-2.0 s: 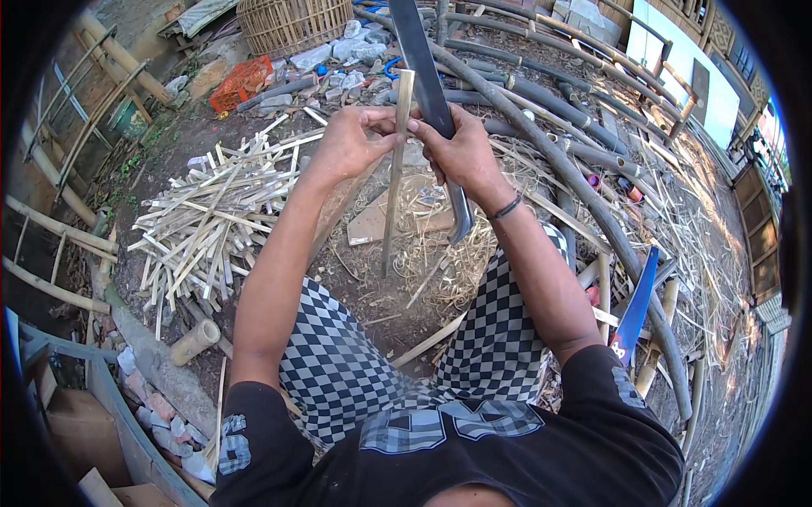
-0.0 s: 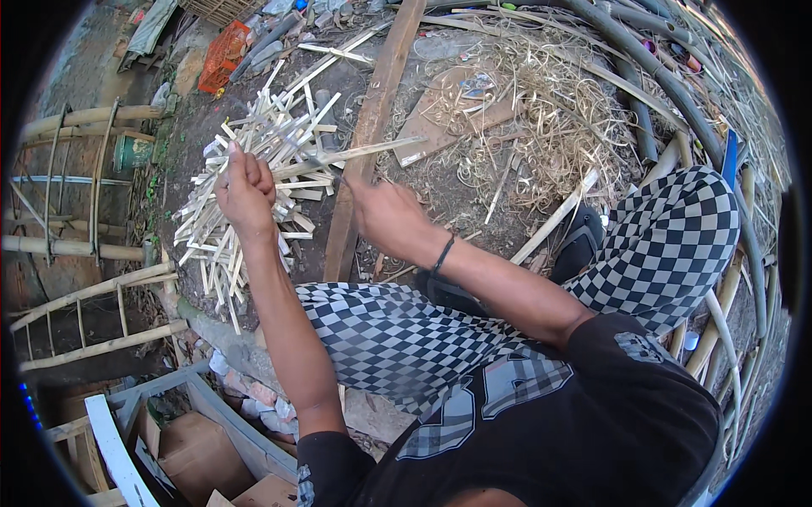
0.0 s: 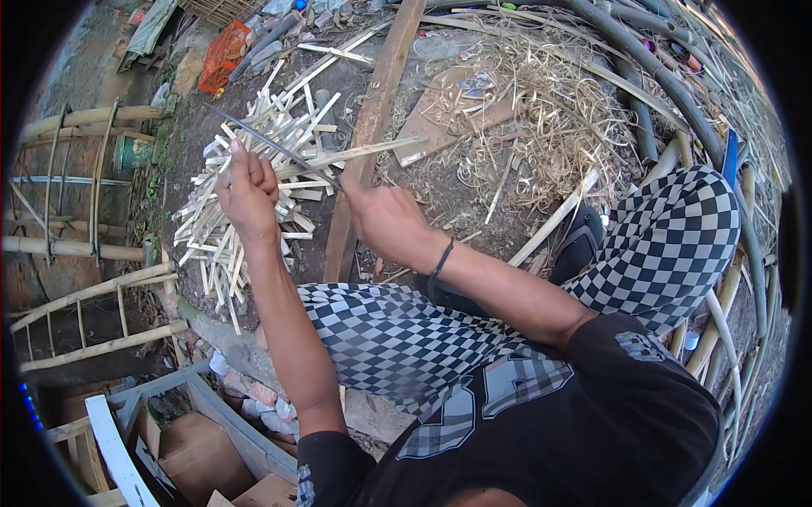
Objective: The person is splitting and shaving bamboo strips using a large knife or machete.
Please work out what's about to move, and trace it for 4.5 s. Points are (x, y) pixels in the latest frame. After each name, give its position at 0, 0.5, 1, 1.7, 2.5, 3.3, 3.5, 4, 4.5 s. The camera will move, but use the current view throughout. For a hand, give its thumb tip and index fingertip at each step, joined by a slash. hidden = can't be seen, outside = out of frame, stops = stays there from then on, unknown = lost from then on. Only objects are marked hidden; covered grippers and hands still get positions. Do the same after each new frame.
machete: (293, 157) (364, 142) (352, 146) (403, 132) (355, 128) (421, 136) (329, 123) (316, 132) (376, 124)
bamboo strip: (332, 158) (339, 152) (340, 156) (347, 146) (336, 147) (343, 142) (351, 145) stops
left hand: (233, 136)/(248, 181) (245, 123)/(257, 172) (247, 123)/(256, 172) (247, 108)/(256, 154) (243, 108)/(252, 154) (269, 111)/(260, 162) (275, 124)/(260, 177) (259, 136)/(255, 183) (268, 129)/(259, 178)
right hand: (367, 199)/(362, 179) (389, 180)/(380, 157) (392, 180)/(383, 160) (423, 163)/(419, 150) (412, 164)/(408, 148) (435, 167)/(436, 159) (389, 170)/(388, 155) (383, 178)/(379, 164) (404, 166)/(401, 153)

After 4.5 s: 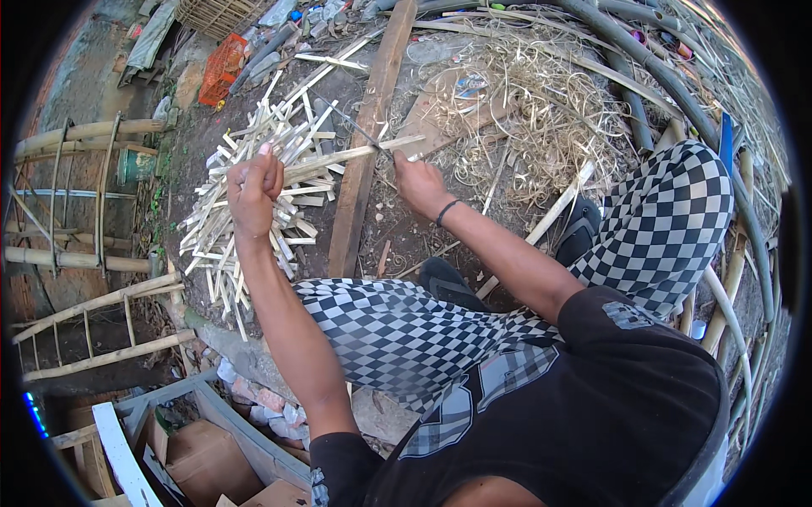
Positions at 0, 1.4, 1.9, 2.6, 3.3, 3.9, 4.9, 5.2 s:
machete: (367, 136) (384, 132) (376, 143) (381, 137) (423, 147) (386, 126) (343, 121) (336, 133)
bamboo strip: (340, 156) (334, 159) (329, 158) (331, 151) (322, 143) (354, 144) (331, 136) (340, 147)
left hand: (263, 144)/(258, 190) (275, 136)/(268, 183) (273, 135)/(265, 181) (275, 125)/(264, 174) (196, 132)/(243, 138) (246, 120)/(269, 164) (222, 127)/(244, 170) (224, 134)/(248, 172)
right hand: (396, 173)/(392, 162) (413, 159)/(412, 155) (408, 161)/(405, 152) (425, 169)/(425, 162) (434, 177)/(438, 173) (404, 160)/(408, 155) (370, 164)/(374, 155) (369, 173)/(371, 165)

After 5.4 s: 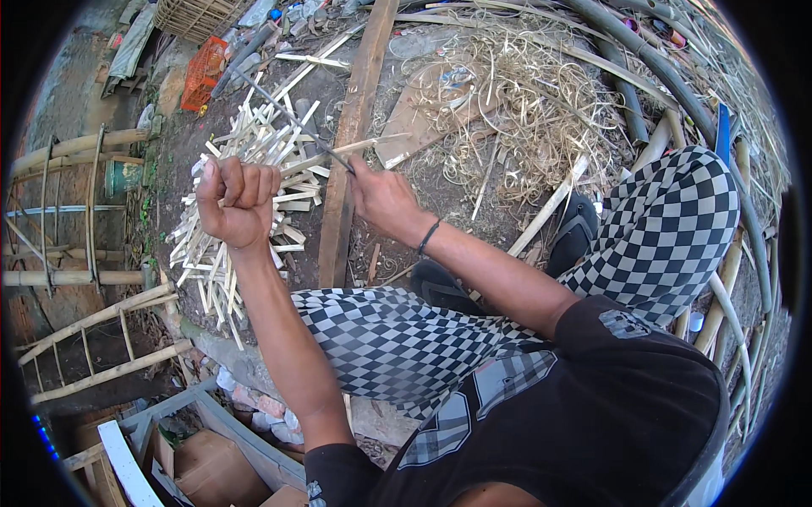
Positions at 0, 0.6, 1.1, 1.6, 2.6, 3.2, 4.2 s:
machete: (311, 137) (363, 130) (348, 132) (341, 137) (338, 134) (326, 130) (409, 141)
bamboo strip: (324, 157) (330, 155) (324, 159) (320, 160) (317, 157) (323, 156) (308, 148)
left hand: (201, 159)/(225, 197) (214, 157)/(229, 193) (214, 160)/(225, 196) (210, 162)/(220, 199) (201, 154)/(218, 187) (212, 151)/(227, 189) (163, 155)/(208, 178)
right hand: (355, 177)/(358, 167) (388, 165)/(387, 156) (383, 160)/(383, 152) (383, 164)/(381, 154) (376, 172)/(379, 161) (380, 166)/(378, 154) (417, 168)/(419, 167)

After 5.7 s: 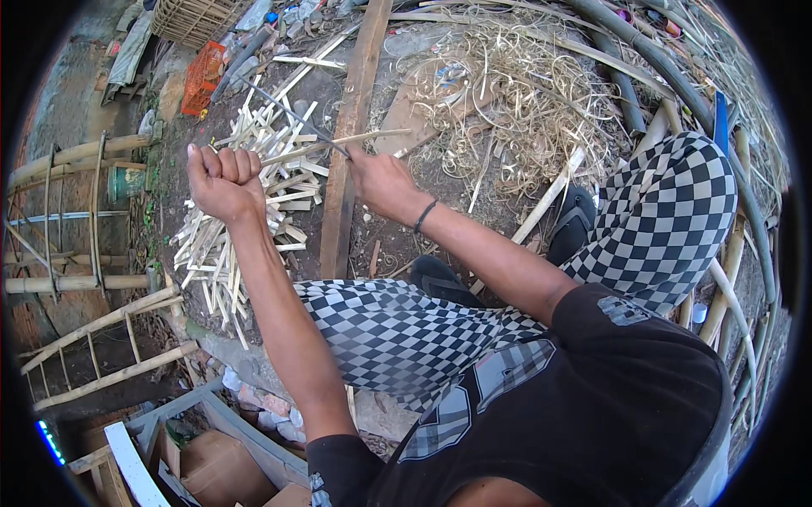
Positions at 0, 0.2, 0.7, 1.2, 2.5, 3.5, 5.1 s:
machete: (315, 129) (386, 124) (417, 134) (417, 134) (363, 127) (430, 135) (331, 145)
left hand: (190, 141)/(213, 172) (191, 140)/(214, 169) (193, 134)/(213, 163) (193, 126)/(216, 153) (201, 137)/(213, 171) (199, 133)/(213, 164) (191, 160)/(207, 186)
right hand: (372, 167)/(367, 152) (409, 150)/(408, 144) (430, 157)/(430, 153) (424, 153)/(429, 146) (387, 163)/(386, 156) (439, 166)/(440, 158) (374, 166)/(371, 156)

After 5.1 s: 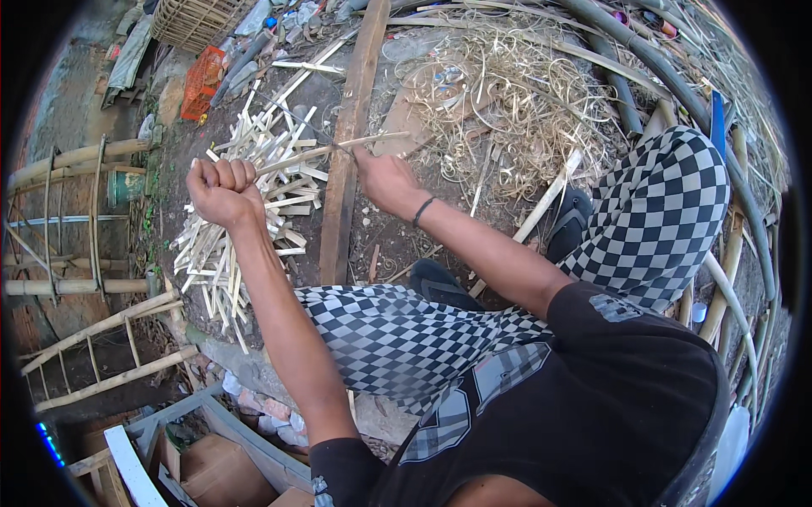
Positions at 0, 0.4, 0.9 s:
machete: (334, 144) (374, 130) (367, 126)
left hand: (194, 157)/(210, 183) (195, 143)/(212, 168) (195, 144)/(212, 166)
right hand: (377, 167)/(374, 157) (402, 163)/(404, 154) (404, 168)/(403, 153)

